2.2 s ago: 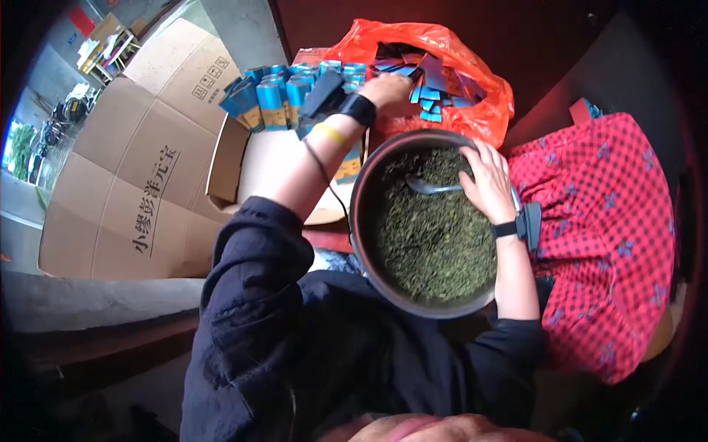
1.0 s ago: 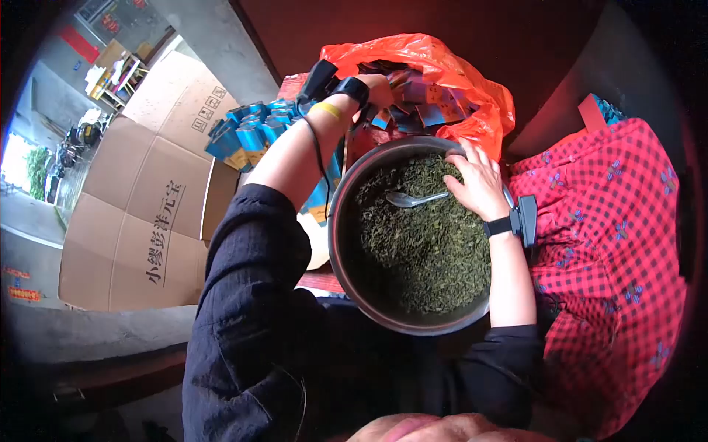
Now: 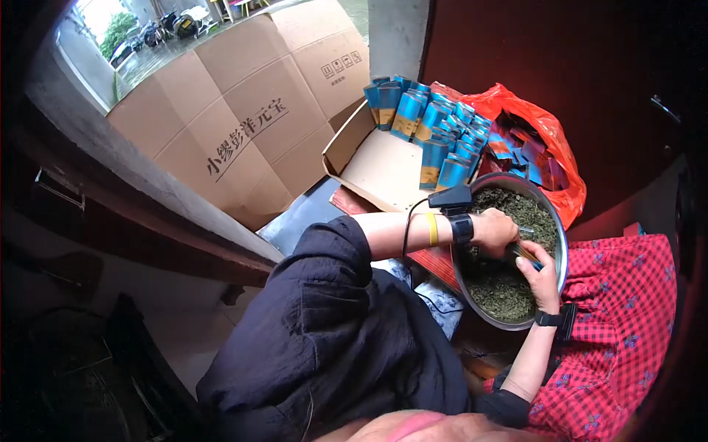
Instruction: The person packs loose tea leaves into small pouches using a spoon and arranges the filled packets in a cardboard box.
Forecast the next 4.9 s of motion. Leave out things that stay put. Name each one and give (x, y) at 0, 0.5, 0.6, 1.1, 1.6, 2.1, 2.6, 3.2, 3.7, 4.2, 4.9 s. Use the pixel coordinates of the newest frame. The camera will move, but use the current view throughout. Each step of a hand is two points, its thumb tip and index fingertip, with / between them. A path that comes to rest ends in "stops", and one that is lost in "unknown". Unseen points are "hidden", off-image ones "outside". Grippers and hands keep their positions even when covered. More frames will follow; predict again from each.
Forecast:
stack of flat blue and gold pouches: (524, 256) (522, 262) (500, 272) (520, 252) (519, 261) (501, 291) (492, 288) stops
blue and gold tea pouch: hidden hidden hidden hidden hidden hidden (520, 264) (505, 209) stops
left hand: (501, 258)/(503, 245) (520, 229)/(514, 207) (521, 228)/(513, 213) (524, 235)/(520, 221) (497, 276)/(504, 263) (505, 281)/(498, 274) (512, 277)/(506, 263) (507, 227)/(501, 197) stops
right hand: (520, 259)/(522, 244) (537, 268)/(542, 258) (515, 268)/(523, 251) (534, 255)/(543, 239) (514, 266)/(542, 238) (505, 286)/(507, 270) (526, 267)/(523, 261) (508, 238)/(513, 227) (517, 235)/(519, 233) (519, 232)/(522, 230) (519, 226)/(520, 221)

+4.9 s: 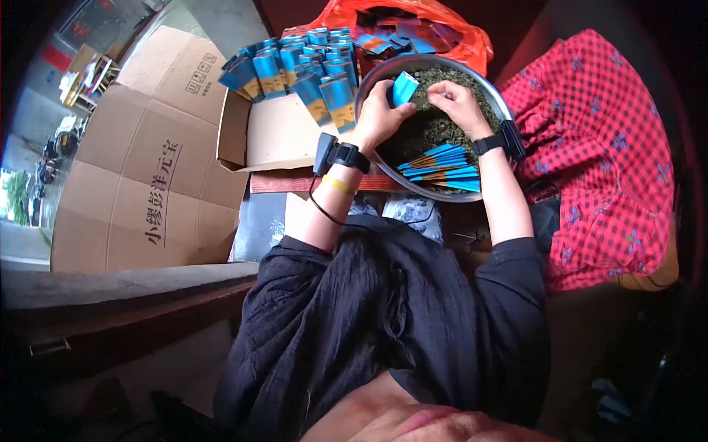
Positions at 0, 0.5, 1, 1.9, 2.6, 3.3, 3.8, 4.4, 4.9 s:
clear plastic spoon: hidden hidden (418, 100) (434, 72) (430, 100) (430, 100) (423, 98) (415, 100) (414, 98)
right hand: (430, 97)/(429, 93) (413, 76)/(413, 74) (419, 80)/(423, 85) (445, 55)/(444, 59) (569, 248)/(520, 331) (546, 304)/(496, 333) (436, 105)/(437, 103) (422, 89)/(423, 88) (415, 81)/(415, 92)

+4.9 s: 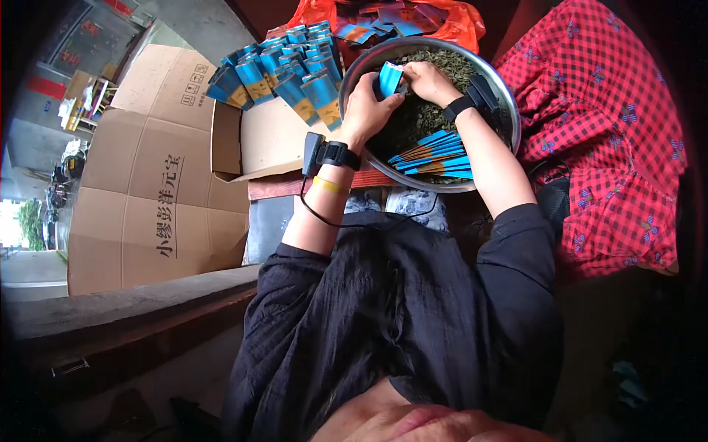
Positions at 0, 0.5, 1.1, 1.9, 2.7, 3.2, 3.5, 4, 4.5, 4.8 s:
clear plastic spoon: (403, 85) (427, 56) (395, 63) (409, 70) (410, 54) (410, 78) (414, 50) (406, 56) (415, 66) (399, 62)
right hand: (400, 67)/(403, 79) (434, 32)/(426, 46) (396, 49)/(404, 48) (418, 43)/(417, 56) (425, 34)/(431, 42) (416, 48)/(417, 62) (436, 25)/(426, 38) (430, 31)/(428, 40) (425, 41)/(424, 55) (417, 37)/(417, 46)

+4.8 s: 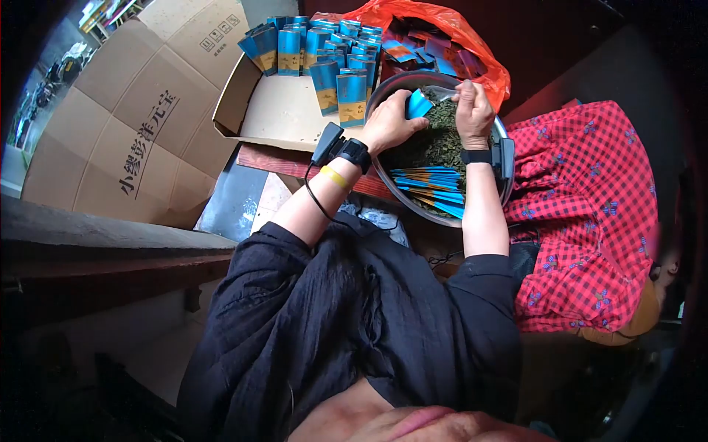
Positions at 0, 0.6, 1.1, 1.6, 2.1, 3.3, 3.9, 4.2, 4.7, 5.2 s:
blue and gold tea pouch: (418, 105) (417, 107) (415, 105) (414, 108) (333, 39) hidden hidden hidden hidden hidden
clear plastic spoon: (442, 96) (454, 95) (447, 103) (440, 111) (433, 120) stops
shallow cardboard box of filled pouches: (295, 98) (295, 98) (295, 98) (295, 98) (295, 98) (296, 95) (298, 87) stops
left hand: (426, 123)/(409, 94) (427, 124)/(411, 97) (421, 117)/(409, 91) (419, 106)/(418, 101) (323, 26)/(329, 21) (351, 143)/(346, 133) (330, 128)/(335, 120) (423, 162)/(422, 157) (425, 173)/(430, 171) (428, 170)/(424, 168)
right hand: (466, 82)/(459, 89) (480, 80)/(469, 88) (414, 106)/(418, 101) (432, 104)/(428, 99) (448, 89)/(443, 73) (434, 114)/(431, 107) (434, 125)/(430, 116) stops

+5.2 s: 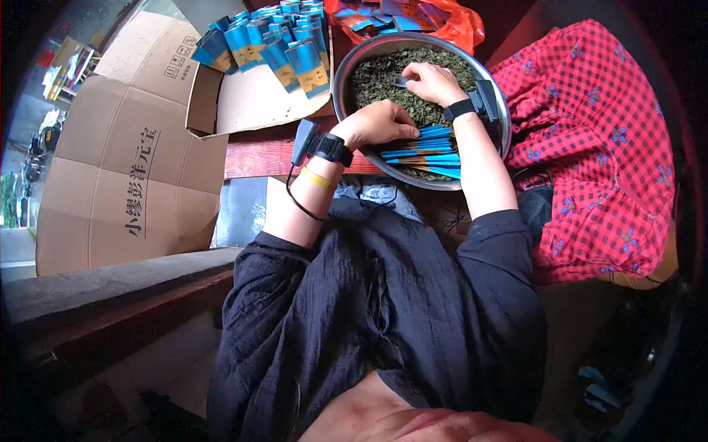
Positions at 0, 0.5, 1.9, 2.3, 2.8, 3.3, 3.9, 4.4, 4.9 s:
blue and gold tea pouch: (428, 131) (418, 137) (407, 89) (407, 84) (400, 89) (397, 94) (396, 86) (378, 68) (381, 70)
clear plastic spoon: (403, 82) (403, 82) hidden hidden hidden hidden hidden (402, 80) (408, 65)
left hand: (413, 134)/(410, 132) (404, 134)/(404, 132) (383, 81)/(384, 86) (408, 91)/(394, 76) (410, 106)/(389, 82) (405, 108)/(390, 91) (406, 100)/(387, 80) (396, 80)/(371, 67) (399, 83)/(371, 64)
right hand: (409, 83)/(408, 74) (409, 84)/(406, 75) (416, 65)/(400, 61) (411, 71)/(402, 70) (403, 75)/(400, 79) (393, 88)/(383, 87) (400, 79)/(388, 74) (411, 84)/(414, 81) (413, 52)/(415, 53)

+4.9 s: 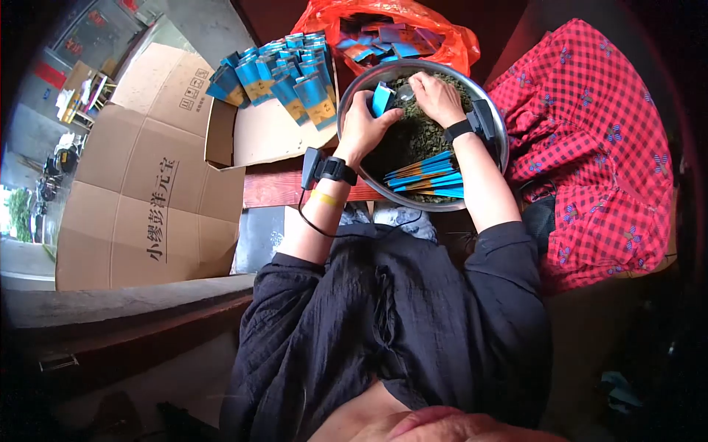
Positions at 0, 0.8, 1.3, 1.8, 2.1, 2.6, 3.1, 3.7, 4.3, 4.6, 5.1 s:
clear plastic spoon: (407, 93) (405, 95) (409, 81) (411, 83) (410, 92) (393, 90) (404, 95) (411, 83) (387, 90) (403, 86) (410, 93)
right hand: (411, 80)/(413, 80) (415, 70)/(410, 82) (426, 56)/(417, 68) (426, 56)/(418, 70) (419, 63)/(417, 75) (397, 76)/(403, 77) (406, 82)/(412, 82) (426, 62)/(420, 73) (391, 81)/(397, 82) (414, 66)/(419, 69) (416, 69)/(413, 80)

